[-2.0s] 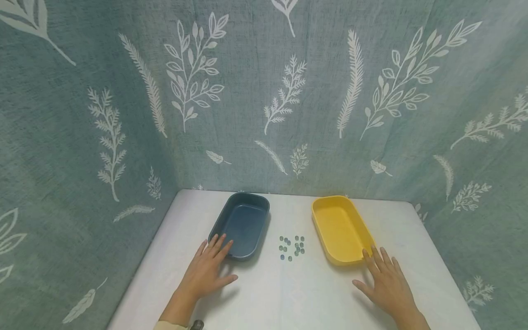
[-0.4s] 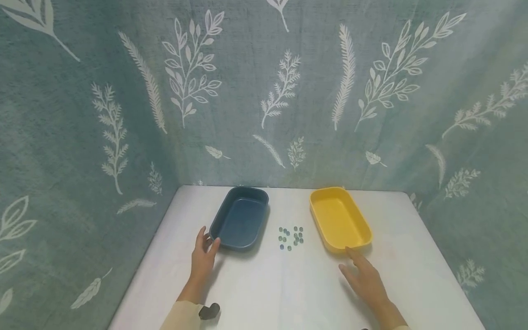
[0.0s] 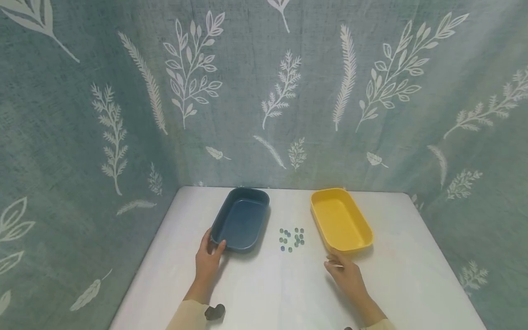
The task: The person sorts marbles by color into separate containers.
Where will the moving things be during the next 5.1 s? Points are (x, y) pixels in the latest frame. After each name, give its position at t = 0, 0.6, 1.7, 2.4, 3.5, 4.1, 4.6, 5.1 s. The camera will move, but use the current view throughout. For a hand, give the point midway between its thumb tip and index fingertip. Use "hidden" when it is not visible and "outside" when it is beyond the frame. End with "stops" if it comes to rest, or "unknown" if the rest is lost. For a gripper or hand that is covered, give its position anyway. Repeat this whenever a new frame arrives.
green glass marble: (302, 242) (302, 242) (303, 242) (304, 241) (297, 234) (286, 226) (274, 220) (264, 213)
right hand: (320, 254) (308, 252) (296, 241) (297, 240) (290, 235) (282, 228) (272, 225) (262, 220)

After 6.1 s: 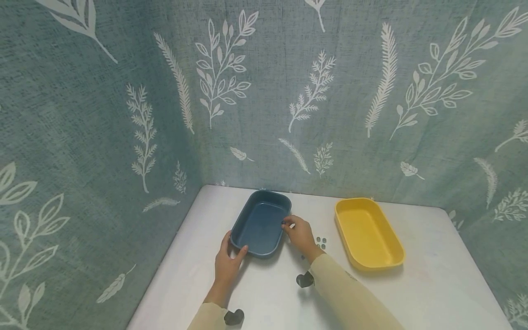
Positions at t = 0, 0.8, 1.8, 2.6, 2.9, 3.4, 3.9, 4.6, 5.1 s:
green glass marble: (284, 223) (272, 241) stops
green glass marble: (321, 250) (321, 250) (321, 250) (321, 250) (321, 250) (321, 250) (321, 249) (321, 248) (302, 241)
right hand: (276, 222) (278, 223) (309, 233) (315, 246) (314, 247) (314, 247) (314, 247) (313, 246) (295, 239)

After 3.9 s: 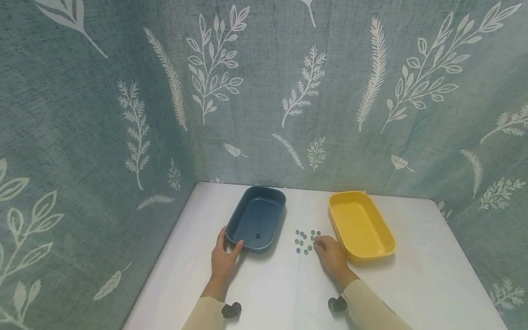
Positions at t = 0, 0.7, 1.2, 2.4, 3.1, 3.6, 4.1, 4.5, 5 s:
green glass marble: (315, 243) (315, 241) (296, 235) (274, 234) (271, 237) hidden hidden hidden hidden
right hand: (308, 241) (307, 240) (289, 233) (267, 233) (264, 237) (265, 237) (282, 236) (303, 233) (309, 236)

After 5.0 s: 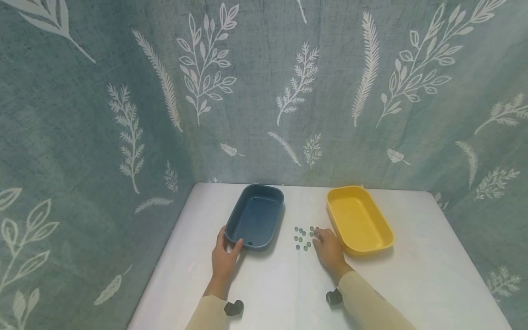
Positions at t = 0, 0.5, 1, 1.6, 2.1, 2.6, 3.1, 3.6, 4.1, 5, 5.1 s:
green glass marble: (316, 235) (318, 235) (319, 235) (316, 232) (302, 227) (291, 230) (284, 232) (277, 234) (271, 236) stops
right hand: (307, 233) (309, 233) (310, 233) (308, 230) (294, 227) (282, 231) (275, 232) (267, 234) (262, 237) stops

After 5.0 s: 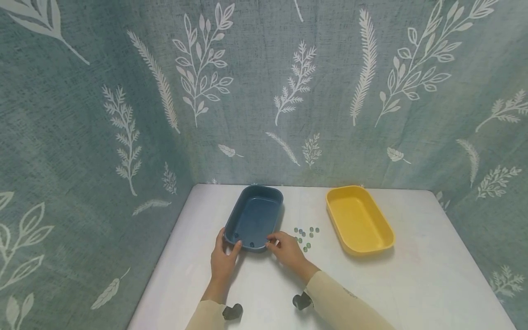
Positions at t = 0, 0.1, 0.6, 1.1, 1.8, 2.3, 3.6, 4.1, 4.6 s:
green glass marble: (268, 240) (268, 240) (266, 216) (266, 216) hidden hidden hidden hidden hidden
green glass marble: (317, 230) (317, 230) (317, 230) (317, 230) (316, 229) (316, 231) (312, 232) (300, 230) (290, 233)
right hand: (260, 240) (261, 240) (281, 232) (301, 227) (308, 228) (306, 230) (303, 230) (292, 230) (283, 233)

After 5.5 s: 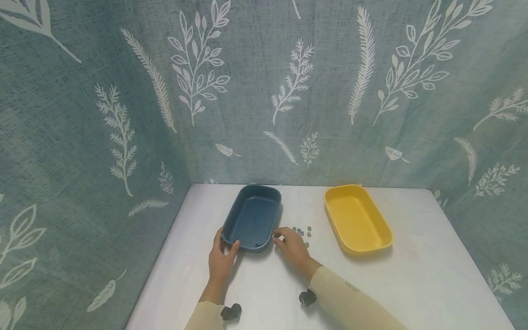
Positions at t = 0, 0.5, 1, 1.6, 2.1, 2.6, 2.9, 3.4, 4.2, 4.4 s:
green glass marble: (275, 235) (272, 235) (266, 238) (263, 243) hidden hidden hidden hidden hidden hidden
right hand: (267, 235) (263, 235) (258, 237) (255, 242) (256, 242) (261, 239) (276, 234) (292, 229) stops

